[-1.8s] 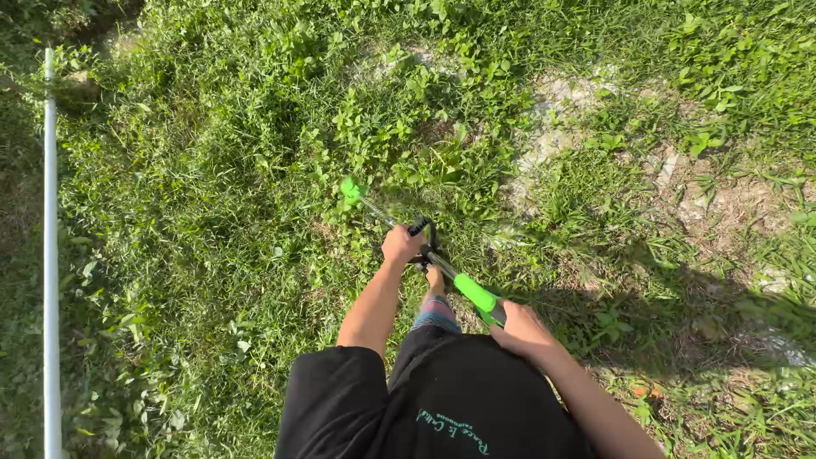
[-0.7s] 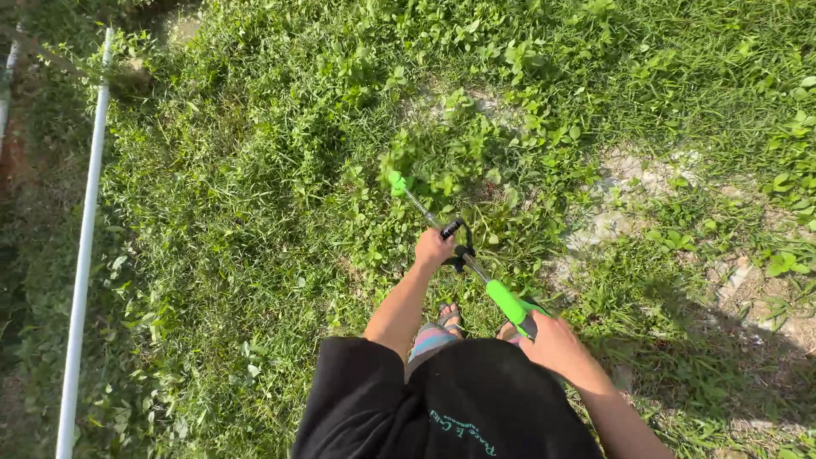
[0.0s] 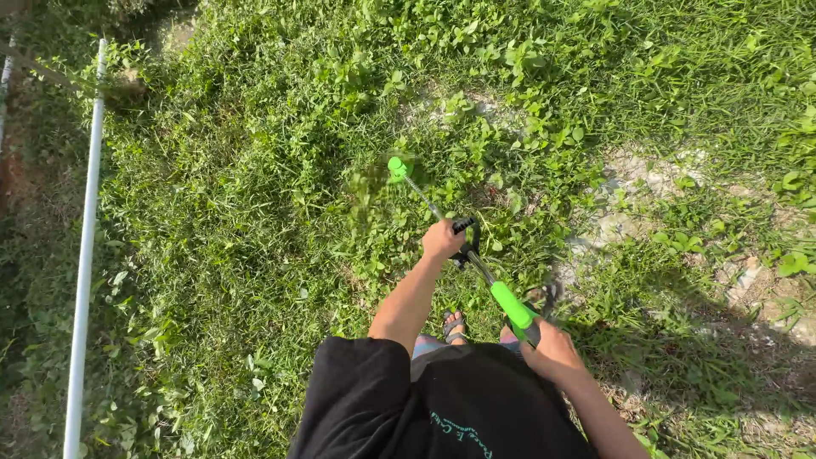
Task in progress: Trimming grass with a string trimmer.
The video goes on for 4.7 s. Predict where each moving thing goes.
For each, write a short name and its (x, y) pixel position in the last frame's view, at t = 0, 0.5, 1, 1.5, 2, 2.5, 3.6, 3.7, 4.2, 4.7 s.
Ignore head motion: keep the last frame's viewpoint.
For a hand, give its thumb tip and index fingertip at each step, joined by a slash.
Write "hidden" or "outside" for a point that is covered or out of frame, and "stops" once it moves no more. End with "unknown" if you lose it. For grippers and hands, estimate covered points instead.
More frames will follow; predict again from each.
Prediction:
green and black string trimmer: (471, 255) (616, 242) (561, 180) (634, 106) (723, 91) (681, 36) outside outside outside outside
left hand: (462, 235)/(452, 231) (605, 223)/(593, 219) (542, 166)/(531, 163) (623, 89)/(610, 93) (721, 78)/(709, 80) (669, 24)/(659, 28) outside outside outside outside
right hand: (522, 342)/(529, 322) (647, 350)/(663, 327) (656, 245)/(659, 237) (697, 188)/(703, 173) (723, 179)/(741, 180) (759, 97)/(756, 94) outside outside outside outside

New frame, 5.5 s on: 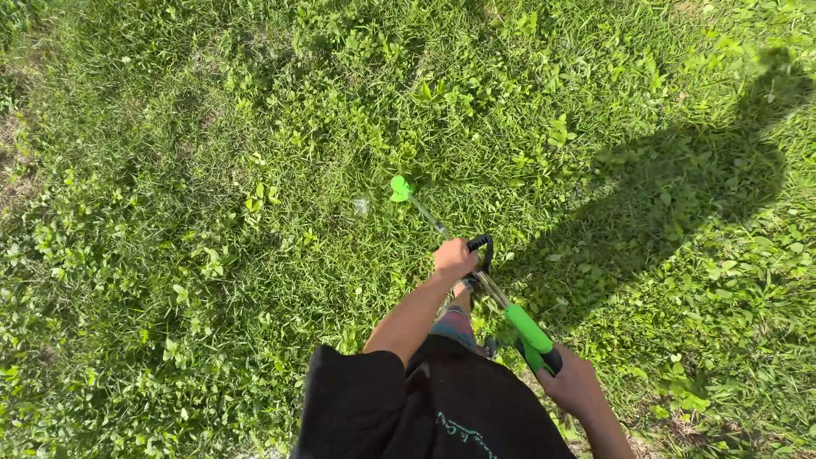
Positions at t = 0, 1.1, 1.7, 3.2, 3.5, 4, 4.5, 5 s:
green and black string trimmer: (481, 277) (480, 153) (652, 67) outside outside outside outside outside
left hand: (477, 256)/(467, 255) (467, 142)/(459, 144) (631, 60)/(618, 68) outside outside outside outside outside
right hand: (538, 371)/(545, 350) (554, 197)/(560, 192) (728, 124)/(730, 117) outside outside outside outside outside

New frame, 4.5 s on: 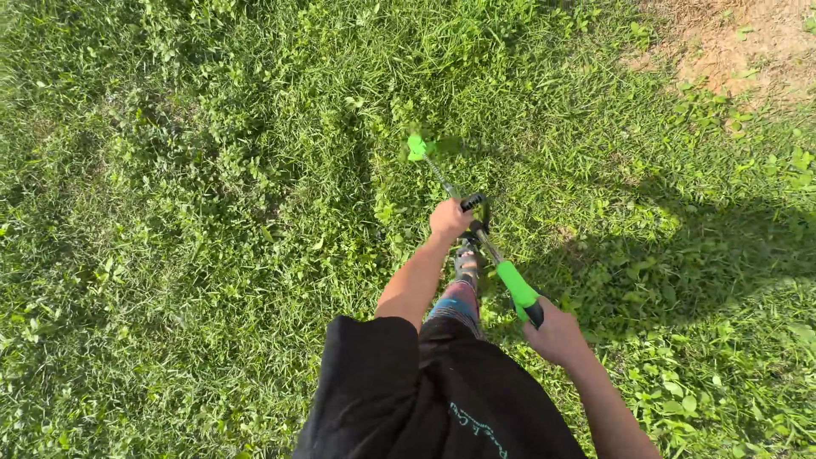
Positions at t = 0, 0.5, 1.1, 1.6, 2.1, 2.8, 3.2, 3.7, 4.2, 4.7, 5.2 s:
green and black string trimmer: (481, 235) (468, 180) (604, 99) (591, 49) (582, 8) outside outside outside outside (490, 16) outside
left hand: (473, 215)/(463, 208) (466, 155)/(453, 159) (607, 84)/(589, 89) (579, 37)/(562, 45) outside/(556, 4) outside outside outside outside (466, 31)/(460, 40) outside
right hand: (524, 323)/(533, 306) (526, 240)/(528, 229) (650, 174)/(658, 171) (670, 93)/(666, 84) (664, 32)/(662, 29) outside outside outside outside outside outside

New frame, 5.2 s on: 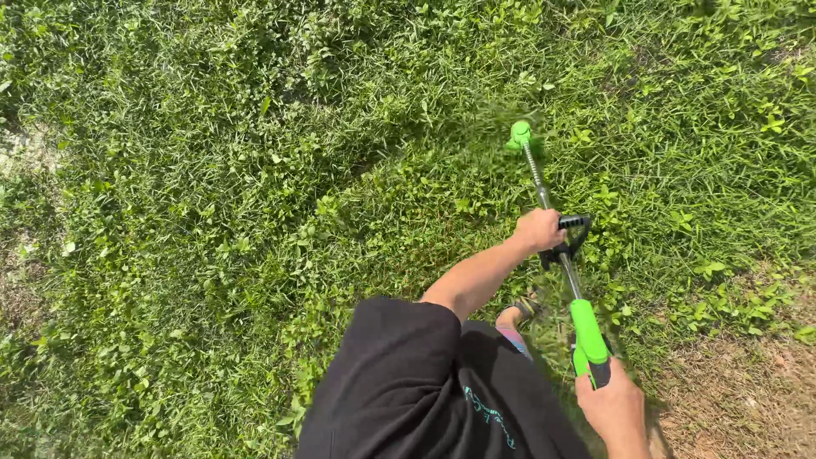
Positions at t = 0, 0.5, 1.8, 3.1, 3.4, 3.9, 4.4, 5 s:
green and black string trimmer: (564, 256) (612, 237) (599, 195) (636, 273) (674, 269) (532, 316) (522, 316) (793, 285)
left hand: (562, 233)/(554, 229) (598, 213)/(590, 207) (581, 175)/(572, 175) (623, 254)/(606, 251) (664, 245)/(651, 234) (508, 291)/(497, 293) (498, 294)/(487, 295) (776, 258)/(759, 250)
right hand: (583, 373)/(597, 370) (669, 348)/(673, 326) (680, 287)/(683, 267) (735, 379)/(735, 363) (736, 386)/(740, 369) (639, 392)/(620, 369) (629, 385)/(615, 366) outside

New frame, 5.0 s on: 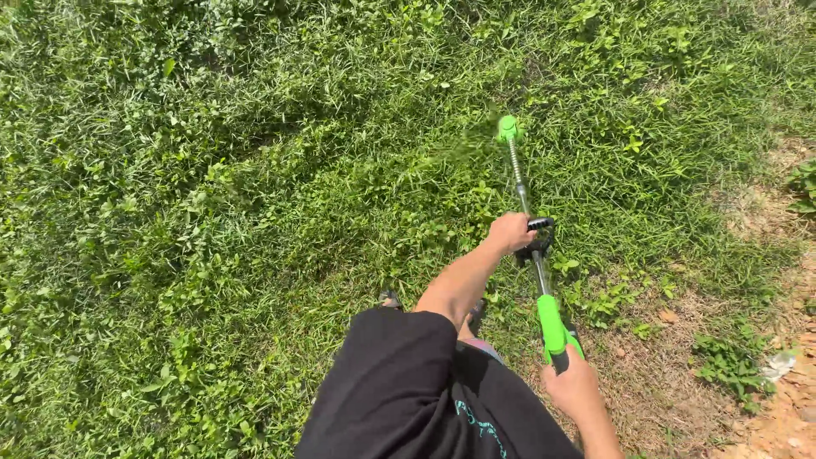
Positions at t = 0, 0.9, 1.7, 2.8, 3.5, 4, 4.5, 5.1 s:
green and black string trimmer: (537, 255) (338, 253) (411, 181) (258, 193) (360, 90) (292, 102) (286, 96) (478, 25)
left hand: (535, 234)/(529, 228) (328, 234)/(320, 237) (414, 163)/(405, 162) (248, 193)/(244, 199) (361, 82)/(362, 82) (292, 100)/(291, 104) (284, 87)/(277, 91) (475, 23)/(466, 26)
right hand: (547, 366)/(557, 351) (417, 297)/(415, 288) (430, 269)/(439, 256) (328, 199)/(320, 189) (372, 167)/(387, 155) (331, 145)/(331, 131) (332, 137)/(336, 129) (481, 84)/(493, 82)

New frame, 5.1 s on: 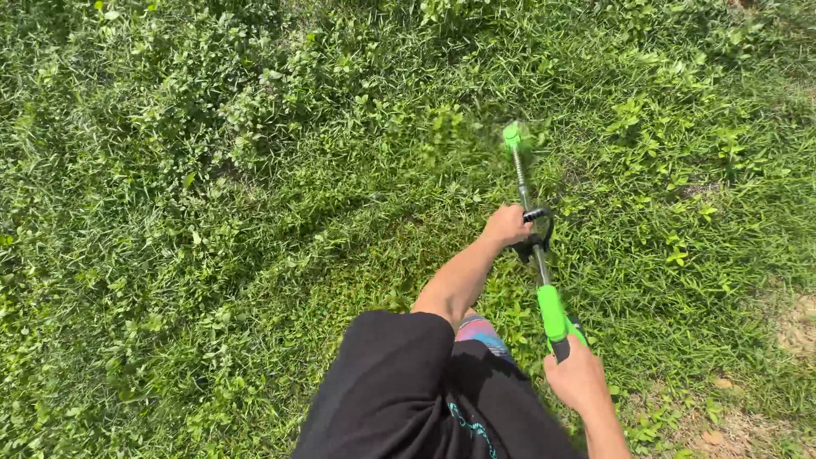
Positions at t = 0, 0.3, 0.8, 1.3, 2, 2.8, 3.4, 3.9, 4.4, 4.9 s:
green and black string trimmer: (538, 249) (503, 218) (399, 206) (497, 170) (340, 156) (452, 113) (436, 54) (410, 34) outside outside
left hand: (530, 226)/(519, 222) (491, 198)/(484, 193) (386, 188)/(377, 188) (492, 156)/(486, 154) (332, 145)/(326, 143) (449, 102)/(444, 101) (428, 45)/(421, 49) (400, 29)/(392, 31) outside outside
right hand: (551, 355)/(563, 346) (553, 308)/(554, 293) (469, 257)/(472, 249) (513, 262)/(523, 252) (396, 206)/(396, 200) (463, 193)/(476, 186) (486, 103)/(490, 102) (466, 76)/(468, 74) (516, 61)/(526, 62) (474, 22)/(479, 22)

